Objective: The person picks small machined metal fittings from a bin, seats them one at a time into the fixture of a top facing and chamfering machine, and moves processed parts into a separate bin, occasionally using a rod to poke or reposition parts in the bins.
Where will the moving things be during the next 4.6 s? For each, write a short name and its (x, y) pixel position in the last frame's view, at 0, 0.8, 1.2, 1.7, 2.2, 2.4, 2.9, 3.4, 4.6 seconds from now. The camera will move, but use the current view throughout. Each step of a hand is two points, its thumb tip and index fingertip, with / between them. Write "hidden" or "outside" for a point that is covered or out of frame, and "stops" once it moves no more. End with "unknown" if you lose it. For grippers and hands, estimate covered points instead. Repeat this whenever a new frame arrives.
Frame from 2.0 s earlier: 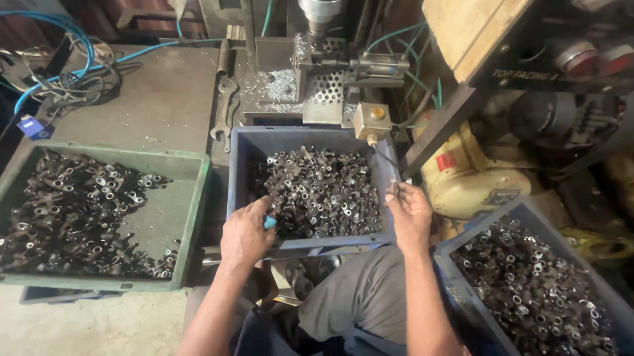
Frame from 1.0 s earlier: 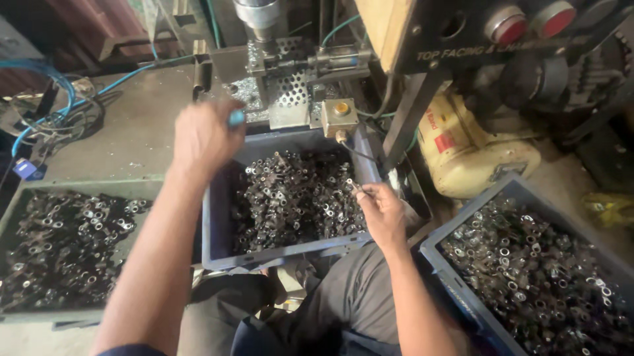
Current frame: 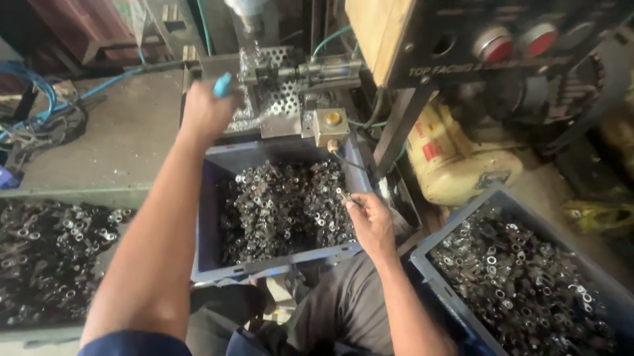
thin metal rod with blue handle: (230, 87) (228, 178) (230, 177) (231, 175) (231, 168) (207, 175) (111, 210) (111, 214) (265, 186)
small dark metal fitting: (345, 196) (289, 116) (280, 77) (263, 73) stops
left hand: (238, 98)/(233, 98) (232, 182)/(227, 172) (234, 182)/(230, 173) (234, 182)/(230, 171) (232, 177)/(228, 163) (212, 181)/(204, 169) (114, 238)/(120, 234) (119, 234)/(126, 235) (309, 207)/(299, 205)
right hand: (349, 205)/(349, 198) (307, 117)/(305, 113) (290, 69)/(293, 69) (306, 109)/(315, 86) (307, 198)/(317, 177) (306, 217)/(314, 202) (306, 219)/(313, 205) (304, 222)/(312, 207) (330, 205)/(320, 210)

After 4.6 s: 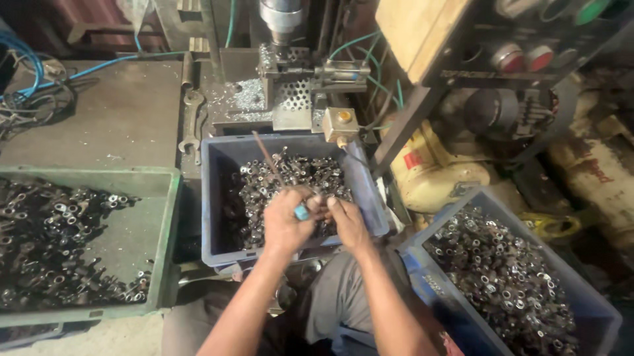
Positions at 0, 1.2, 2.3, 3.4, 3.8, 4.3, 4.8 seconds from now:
thin metal rod with blue handle: (278, 176) (268, 177) (241, 83) (241, 177) (241, 175) (240, 174) (219, 171)
small dark metal fitting: (319, 205) (331, 196) (314, 203) (291, 81) (287, 76) (282, 73) (282, 73)
left hand: (319, 198)/(310, 195) (269, 186)/(266, 172) (253, 95)/(256, 90) (241, 180)/(238, 167) (242, 179)/(240, 167) (242, 176)/(239, 163) (223, 173)/(219, 164)
right hand: (331, 200)/(320, 205) (330, 207)/(330, 197) (317, 213)/(314, 207) (300, 76)/(301, 78) (294, 70)/(295, 68) (342, 124)/(352, 117) (295, 221)/(304, 205)

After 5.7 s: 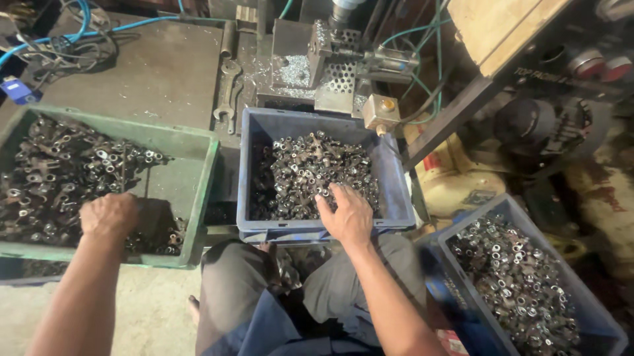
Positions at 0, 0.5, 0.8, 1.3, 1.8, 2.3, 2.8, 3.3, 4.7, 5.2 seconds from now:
thin metal rod with blue handle: (124, 186) (138, 154) (282, 161) (299, 164) (305, 159) (310, 147) (306, 151) (306, 156) (299, 167) (289, 167)
small dark metal fitting: hidden (170, 186) (304, 190) (318, 193) (318, 192) (327, 175) (339, 171) (348, 171) (346, 177) (344, 178)
left hand: (130, 202)/(131, 208) (172, 178)/(166, 172) (302, 182)/(296, 177) (313, 187)/(310, 181) (313, 193)/(311, 181) (323, 184)/(317, 171) (317, 189)/(314, 172) (316, 195)/(314, 177) (306, 206)/(304, 190) (294, 172)/(297, 157)
right hand: (319, 197)/(332, 185) (316, 199)/(331, 183) (316, 202)/(327, 183) (314, 200)/(317, 185) (315, 194)/(316, 185) (333, 175)/(337, 168) (341, 166)/(348, 163) (346, 170)/(350, 165) (335, 182)/(345, 169) (340, 190)/(342, 181)

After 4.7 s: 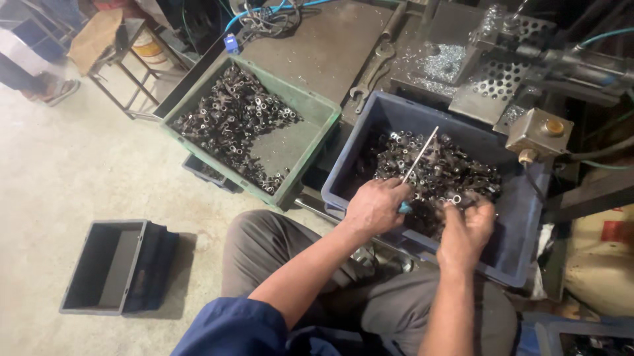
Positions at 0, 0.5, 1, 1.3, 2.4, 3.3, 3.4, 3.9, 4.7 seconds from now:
thin metal rod with blue handle: (411, 170) (398, 166) (474, 52) (470, 35) (392, 151) (392, 126) (351, 129) (247, 133) (242, 136)
small dark metal fitting: (461, 201) (459, 201) (443, 204) (442, 202) (511, 59) (509, 48) stops
left hand: (402, 213)/(407, 196) (402, 173)/(411, 159) (458, 56)/(471, 50) (462, 53)/(457, 51) (381, 157)/(396, 143) (377, 147)/(388, 133) (344, 141)/(356, 124) (253, 152)/(244, 155) (243, 154)/(239, 160)
right hand: (449, 202)/(467, 193) (450, 213)/(458, 205) (430, 218)/(434, 212) (431, 216)/(434, 210) (523, 57)/(527, 59) (434, 182)/(455, 168) (401, 207)/(417, 192) (397, 207)/(410, 193) (393, 207)/(405, 193)

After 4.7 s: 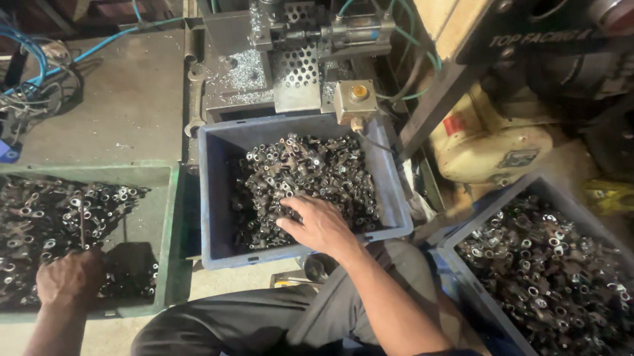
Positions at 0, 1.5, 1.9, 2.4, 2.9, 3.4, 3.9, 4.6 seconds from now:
thin metal rod with blue handle: (82, 242) (220, 180) (264, 151) (241, 61) (260, 51) (229, 164) (243, 165) (245, 163)
small dark metal fitting: hidden (291, 199) (309, 189) (396, 151) (389, 154) (375, 154) (294, 68) (282, 36)
left hand: (97, 260)/(97, 268) (258, 199)/(252, 190) (278, 186)/(267, 155) (229, 77)/(239, 56) (242, 59)/(250, 54) (233, 171)/(228, 157) (243, 171)/(241, 155) (244, 169)/(243, 151)
right hand: (280, 222)/(285, 201) (287, 215)/(286, 185) (298, 199)/(297, 186) (377, 163)/(384, 149) (375, 164)/(377, 159) (373, 161)/(373, 154) (308, 67)/(310, 63) (299, 50)/(306, 38)

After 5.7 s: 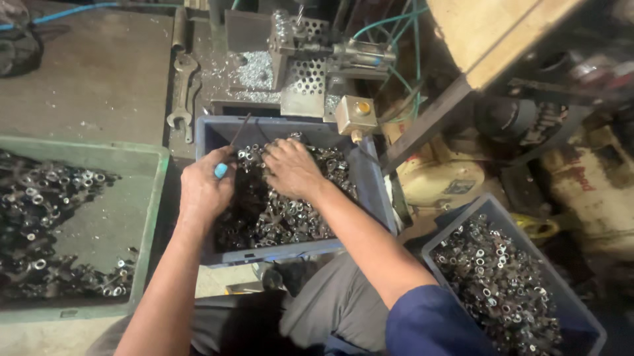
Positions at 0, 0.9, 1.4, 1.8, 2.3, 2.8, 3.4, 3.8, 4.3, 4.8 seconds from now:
thin metal rod with blue handle: (233, 144) (233, 142) (230, 142) (230, 142) (230, 143) (229, 140) (64, 165) (62, 176) (53, 197) (268, 185)
left hand: (231, 163)/(230, 147) (234, 164)/(232, 146) (233, 163)/(230, 146) (232, 163)/(230, 146) (234, 164)/(231, 147) (233, 160)/(228, 146) (79, 195)/(75, 181) (78, 198)/(77, 193) (102, 213)/(81, 217) (284, 225)/(285, 207)
right hand: (265, 177)/(265, 154) (253, 212)/(268, 174) (233, 205)/(240, 173) (275, 207)/(278, 178) (335, 217)/(349, 210) (322, 223)/(332, 210) (273, 225)/(280, 203) (275, 230)/(279, 209) (273, 228)/(277, 207) (285, 213)/(279, 200)

